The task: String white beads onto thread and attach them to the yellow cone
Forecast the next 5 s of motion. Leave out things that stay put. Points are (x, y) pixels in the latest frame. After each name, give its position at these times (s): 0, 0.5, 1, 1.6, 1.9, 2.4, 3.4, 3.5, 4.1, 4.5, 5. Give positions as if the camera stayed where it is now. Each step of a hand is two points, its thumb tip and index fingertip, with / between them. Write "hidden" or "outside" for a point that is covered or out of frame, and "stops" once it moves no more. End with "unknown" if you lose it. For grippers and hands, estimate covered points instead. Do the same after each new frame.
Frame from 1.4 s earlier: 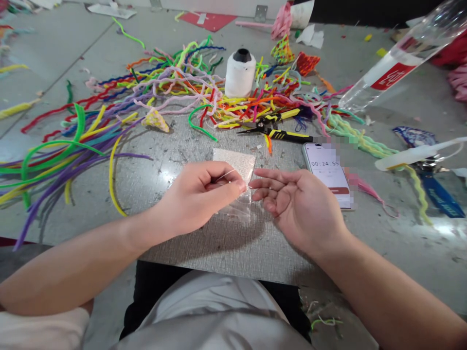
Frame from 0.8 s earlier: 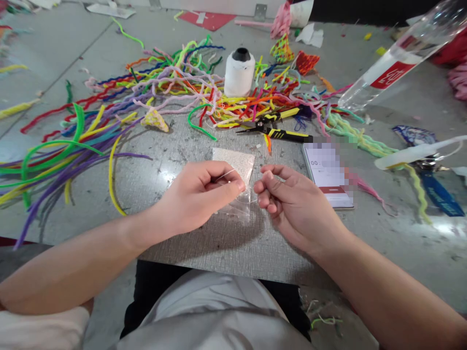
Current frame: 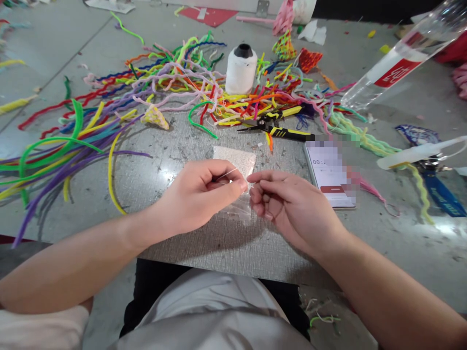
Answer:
white thread strand: (247, 185) (245, 183) (243, 182) (244, 183) (246, 185) (247, 192) (243, 191) stops
small white bead: hidden hidden (248, 185) (253, 186) (256, 185) (261, 193) (262, 197) stops
left hand: (244, 190)/(239, 198) (243, 188)/(240, 197) (237, 185)/(237, 193) (237, 186)/(238, 196) (236, 186)/(237, 194) (241, 194)/(242, 206) (243, 201)/(246, 209) stops
right hand: (257, 184)/(251, 180) (247, 185)/(251, 181) (247, 186)/(251, 182) (249, 183)/(250, 185) (249, 182)/(250, 185) (254, 195)/(259, 191) (248, 203)/(257, 197) (246, 204)/(255, 197) (244, 208)/(256, 199) (244, 207)/(256, 198) (248, 204)/(257, 197)

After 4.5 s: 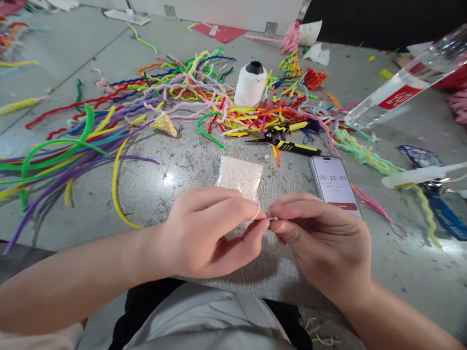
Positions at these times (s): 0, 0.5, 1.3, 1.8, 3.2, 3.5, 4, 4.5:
left hand: (256, 221)/(257, 229) (256, 222)/(260, 231) (257, 215)/(260, 221) (260, 215)/(258, 226) (263, 207)/(257, 221) (260, 211)/(256, 221) (268, 213)/(258, 221) (261, 218)/(258, 225)
right hand: (258, 224)/(274, 218) (262, 221)/(275, 217) (283, 208)/(286, 215) (275, 212)/(280, 219) (266, 208)/(269, 215) (283, 191)/(292, 193) (269, 208)/(264, 216) (271, 198)/(281, 202)

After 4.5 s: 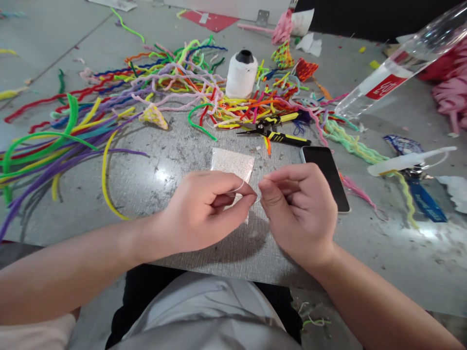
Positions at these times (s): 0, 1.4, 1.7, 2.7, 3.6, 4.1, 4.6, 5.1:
white thread strand: (254, 195) (249, 198) (250, 188) (249, 189) (232, 182) stops
small white bead: hidden hidden hidden (268, 187) (259, 196) stops
left hand: (248, 204)/(245, 211) (250, 201)/(247, 196) (243, 202)/(247, 188) (248, 195)/(254, 190) (251, 199)/(251, 202) stops
right hand: (257, 183)/(266, 187) (292, 158)/(285, 175) (269, 170)/(270, 166) (258, 191)/(266, 186) (261, 196)/(256, 199) (260, 196)/(252, 199) (260, 197)/(252, 201) (259, 197)/(253, 203)

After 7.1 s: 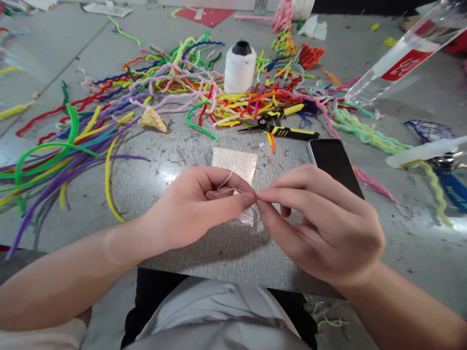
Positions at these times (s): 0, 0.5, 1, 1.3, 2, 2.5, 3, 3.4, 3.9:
white thread strand: (237, 191) (259, 204) (271, 178) (281, 173) (252, 192) (246, 195) (238, 191) (236, 187) (247, 188)
left hand: (261, 213)/(253, 206) (259, 210)/(249, 209) (252, 182)/(246, 185) (249, 179)/(242, 183) (247, 180)/(239, 188) (228, 150)/(211, 173) (246, 163)/(262, 172) (251, 166)/(245, 190) (246, 173)/(249, 199)
right hand: (261, 199)/(252, 207) (271, 201)/(270, 214) (317, 174)/(340, 181) (398, 119)/(427, 131) (275, 176)/(277, 188) (291, 167)/(286, 177) (253, 185)/(251, 190) (242, 181)/(245, 187) (260, 183)/(257, 191)

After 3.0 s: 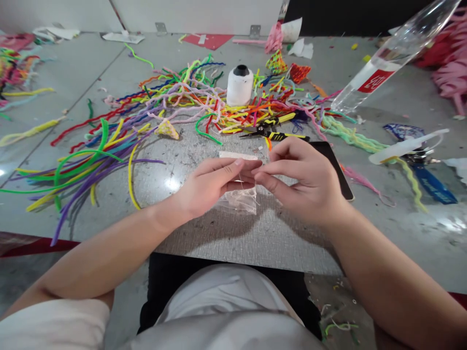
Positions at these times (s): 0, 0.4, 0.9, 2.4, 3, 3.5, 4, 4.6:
white thread strand: (244, 181) (243, 178) (251, 178) (228, 174) (225, 166) (227, 162) (238, 168) (239, 170)
left hand: (250, 158)/(262, 166) (253, 161)/(249, 180) (249, 167)/(253, 188) (248, 160)/(238, 174) (243, 159)/(233, 169) (241, 158)/(229, 167) (268, 181)/(247, 184) (270, 194)/(253, 188)
right hand: (256, 175)/(254, 179) (247, 173)/(249, 178) (261, 173)/(259, 178) (236, 199)/(237, 202) (242, 198)/(241, 203) (240, 199)/(236, 211) (253, 183)/(254, 179) (258, 185)/(259, 189)

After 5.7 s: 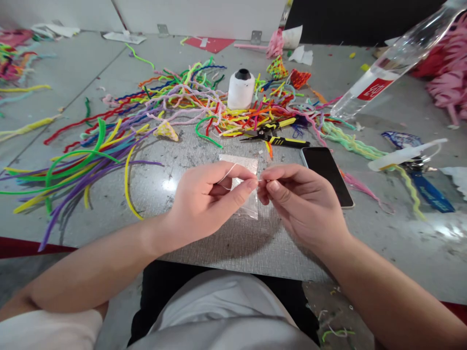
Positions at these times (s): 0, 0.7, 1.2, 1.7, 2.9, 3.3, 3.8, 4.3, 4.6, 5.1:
white thread strand: (233, 173) (239, 174) (238, 175) (239, 176) (239, 176) (238, 177) (238, 178) (237, 179) (238, 180) (240, 181)
right hand: (265, 185)/(267, 179) (265, 181)/(261, 181) (263, 183)/(262, 181) (260, 182)/(259, 180) (259, 178)/(255, 181) (260, 178)/(257, 180) (260, 181)/(257, 181) (258, 183)/(259, 177) (258, 183)/(261, 180) (257, 179)/(256, 189)

